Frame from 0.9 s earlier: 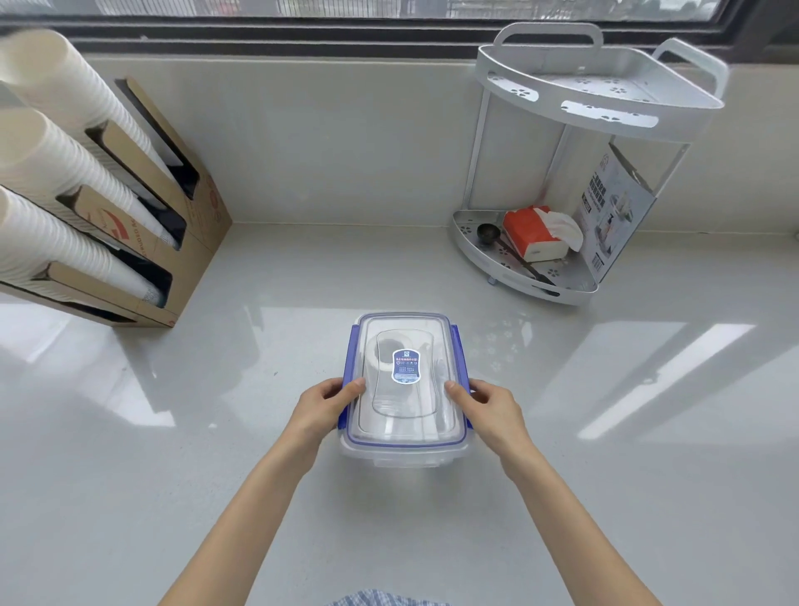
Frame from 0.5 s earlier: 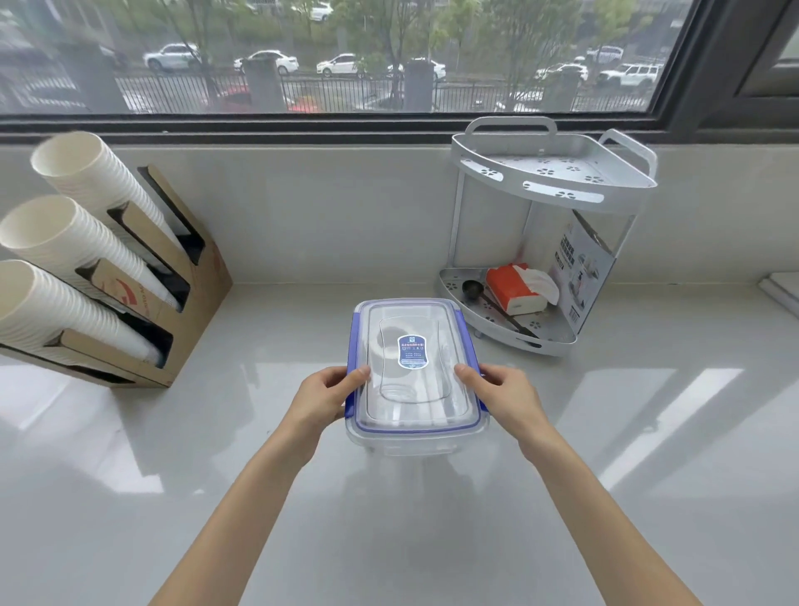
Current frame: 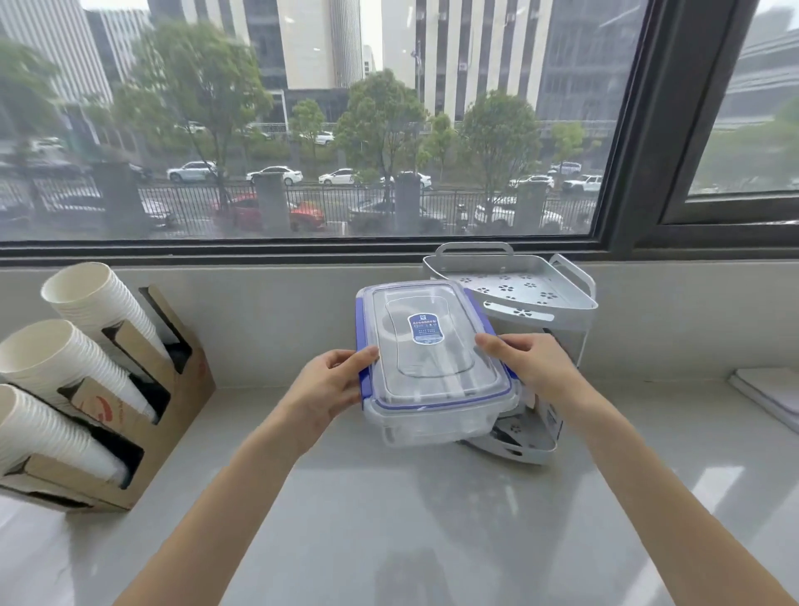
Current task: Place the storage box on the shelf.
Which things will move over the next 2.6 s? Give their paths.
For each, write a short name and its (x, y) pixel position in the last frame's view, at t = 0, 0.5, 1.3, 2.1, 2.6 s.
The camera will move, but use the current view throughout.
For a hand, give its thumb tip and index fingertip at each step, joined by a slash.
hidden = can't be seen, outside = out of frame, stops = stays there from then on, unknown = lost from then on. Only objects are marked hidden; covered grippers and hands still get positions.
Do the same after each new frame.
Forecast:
clear storage box with blue latches: (434, 357) (488, 278) (513, 247) (506, 263) (507, 257)
left hand: (375, 342)/(379, 357) (440, 265)/(439, 278) (486, 244)/(487, 248) (490, 266)/(487, 274) (467, 254)/(471, 257)
right hand: (475, 331)/(474, 352) (524, 247)/(522, 267) (546, 219)/(544, 218) (539, 234)/(534, 233) (531, 214)/(530, 204)

